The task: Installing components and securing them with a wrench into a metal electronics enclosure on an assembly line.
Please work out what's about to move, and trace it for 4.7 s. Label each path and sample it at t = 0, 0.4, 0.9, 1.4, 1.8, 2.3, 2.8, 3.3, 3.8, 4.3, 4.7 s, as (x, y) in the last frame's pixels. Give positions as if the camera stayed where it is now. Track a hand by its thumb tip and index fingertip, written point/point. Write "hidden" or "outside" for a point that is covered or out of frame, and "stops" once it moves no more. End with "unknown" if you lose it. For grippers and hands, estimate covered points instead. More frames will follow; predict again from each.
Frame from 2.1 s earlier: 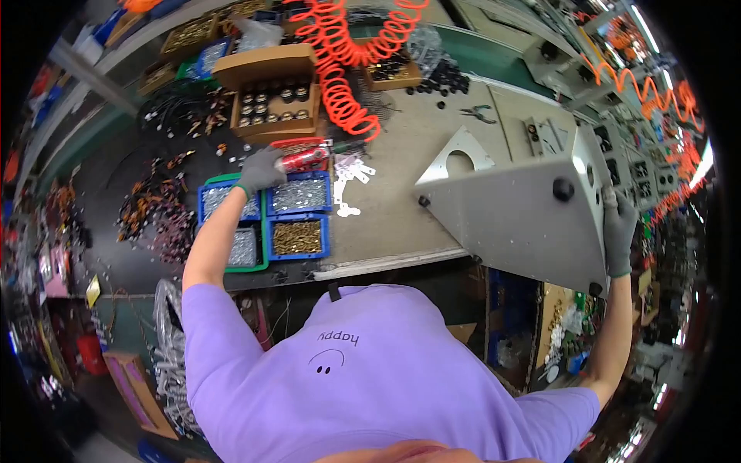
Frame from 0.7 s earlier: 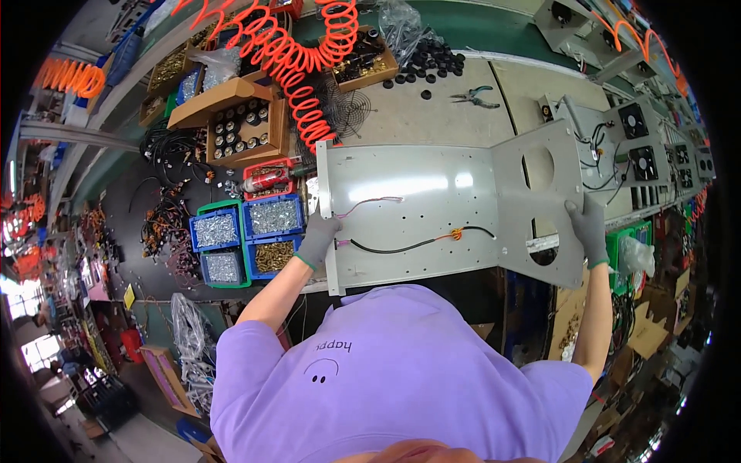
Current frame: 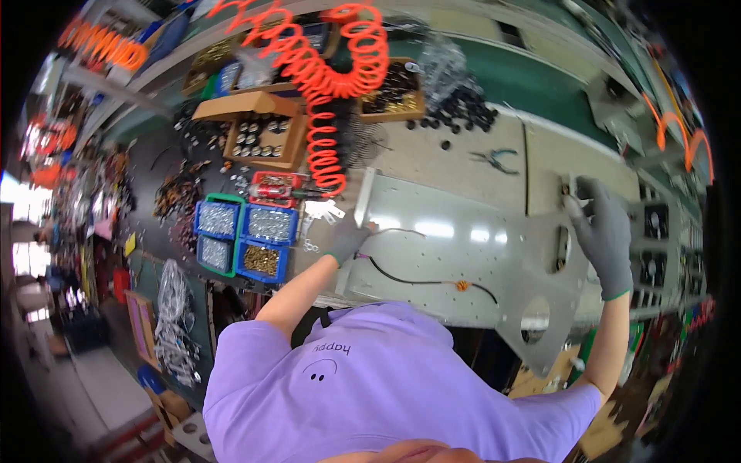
round black socket with brass center: hidden hidden hidden (354, 194) (390, 234) (382, 245) (380, 255) (380, 248) (366, 233) (369, 227) (381, 235)
round black socket with brass center: hidden hidden hidden hidden (444, 239) (425, 209) stops
left hand: (372, 224)/(354, 210) (303, 168)/(298, 161) (299, 132)/(293, 117) (356, 209)/(354, 180) (396, 248)/(397, 226) (386, 260)/(385, 229) (370, 263)/(379, 255) (376, 260)/(373, 243) (363, 238)/(362, 232) (366, 231)/(362, 226) (379, 236)/(379, 240)
right hand: (572, 202)/(583, 185) (384, 211)/(385, 197) (382, 266)/(394, 258) (393, 210)/(384, 207) (436, 240)/(446, 231) (401, 241)/(384, 236) (397, 243)/(382, 260) (396, 242)/(392, 245) (371, 249)/(381, 227) (374, 236)/(380, 230) (384, 243)/(392, 233)

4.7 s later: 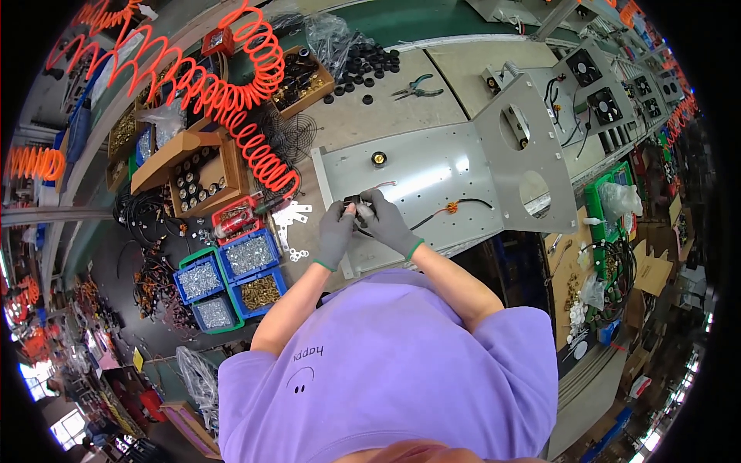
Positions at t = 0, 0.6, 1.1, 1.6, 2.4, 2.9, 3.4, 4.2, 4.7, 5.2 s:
round black socket with brass center: (353, 204) (317, 191) (329, 179) (329, 174) (329, 171) (333, 174) (339, 177) (340, 171) stops
left hand: (353, 205)/(354, 210) (316, 201)/(318, 197) (315, 183)/(321, 180) (318, 177)/(320, 185) (323, 174)/(324, 181) (325, 177)/(324, 181) (328, 176)/(325, 184) (331, 167)/(330, 174) stops
right hand: (361, 208)/(362, 197) (359, 194)/(364, 176) (339, 184)/(340, 169) (332, 182)/(330, 165) (331, 178)/(328, 175) (341, 179)/(336, 169) (340, 174)/(337, 165) (346, 165)/(344, 163) (344, 160)/(342, 161) (342, 159)/(342, 166)

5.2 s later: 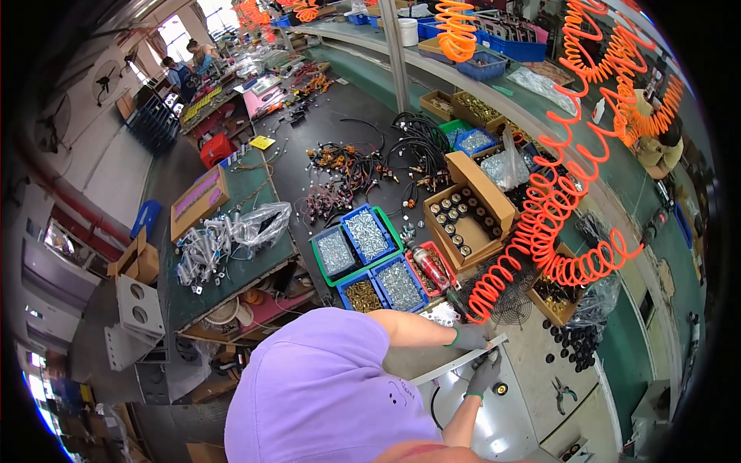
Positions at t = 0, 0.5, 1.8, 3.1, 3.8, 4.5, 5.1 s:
round black socket with brass center: (500, 389) (500, 389) (485, 385) (476, 379) (472, 377) (469, 389) (453, 380)
left hand: (490, 346)/(482, 343) (481, 342)/(473, 340) (478, 388)/(485, 386) (478, 381)/(473, 378) (473, 377)/(471, 371) (475, 386)/(470, 386) (451, 378)/(448, 378)
right hand: (496, 351)/(489, 351) (493, 350)/(488, 351) (477, 385)/(495, 387) (478, 396)/(489, 398) (470, 387)/(480, 383) (465, 397)/(482, 394) (446, 390)/(465, 386)

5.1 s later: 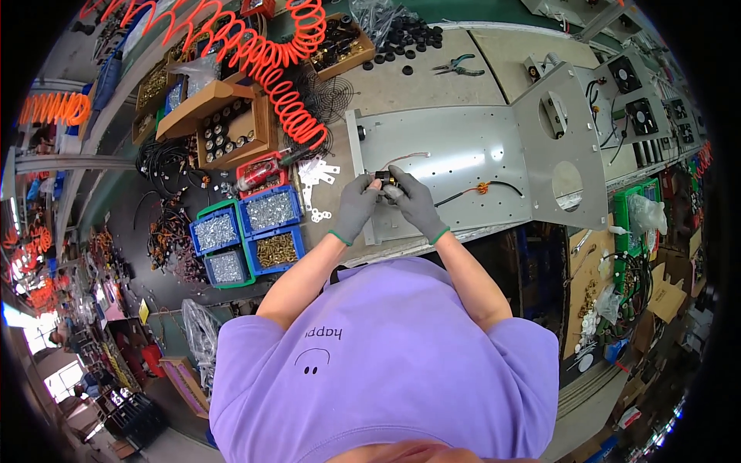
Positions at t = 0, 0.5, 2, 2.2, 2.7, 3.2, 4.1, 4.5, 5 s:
round black socket with brass center: (383, 179) (358, 224) (378, 223) stops
left hand: (377, 181)/(379, 184) (352, 221)/(353, 221) (369, 225)/(365, 228) (369, 224)/(364, 229) (371, 225)/(365, 229) (370, 224)/(365, 228) (373, 224)/(372, 226) (348, 202)/(349, 200) (345, 71)/(341, 66)
right hand: (388, 190)/(393, 168) (385, 225)/(386, 212) (381, 225)/(380, 212) (381, 225)/(380, 211) (385, 222)/(383, 214) (383, 214)/(382, 219) (389, 211)/(390, 206) (381, 102)/(380, 101) (365, 72)/(363, 64)

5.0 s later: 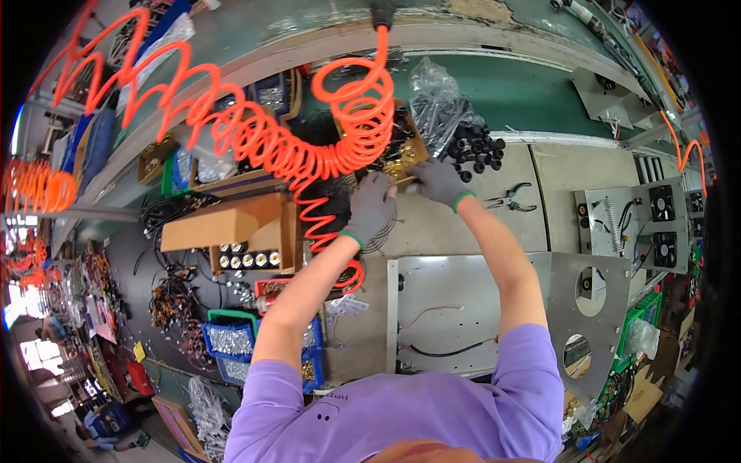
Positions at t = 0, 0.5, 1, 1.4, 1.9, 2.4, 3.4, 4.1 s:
left hand: (392, 190)/(388, 181) (403, 184)/(398, 171) (397, 188)/(392, 168) (394, 186)/(391, 167) (394, 185)/(394, 166) (393, 185)/(395, 167) (394, 184)/(397, 165) (395, 189)/(395, 170)
right hand: (412, 186)/(410, 172) (428, 197)/(424, 189) (432, 181)/(415, 166) (432, 187)/(418, 180) (433, 177)/(424, 177) (428, 180)/(409, 171) (430, 177)/(418, 176) (433, 185)/(419, 180)

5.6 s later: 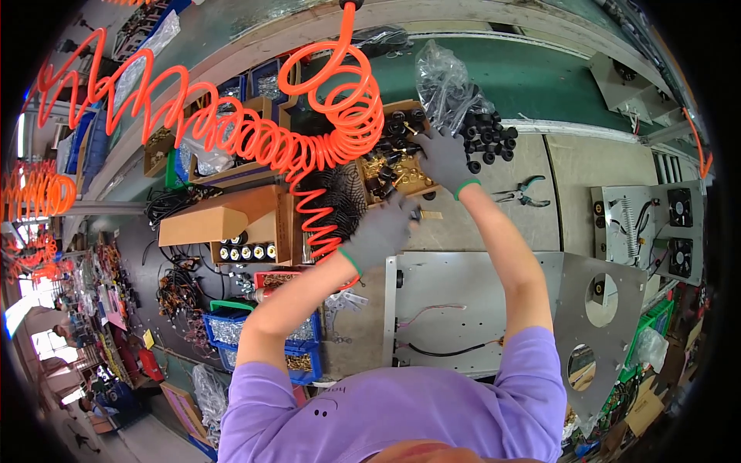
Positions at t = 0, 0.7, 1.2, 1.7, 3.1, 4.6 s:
black connector with brass stem: (421, 214) (444, 260) stops
left hand: (411, 228)/(412, 205) (420, 224)/(404, 201) (403, 175)/(388, 161) (397, 172)/(388, 156) (400, 173)/(394, 154) (402, 189)/(399, 176)
right hand: (423, 153)/(420, 141) (406, 166)/(418, 149) (430, 172)/(414, 161) (433, 173)/(419, 165) (428, 169)/(416, 169) (401, 152)/(409, 135)

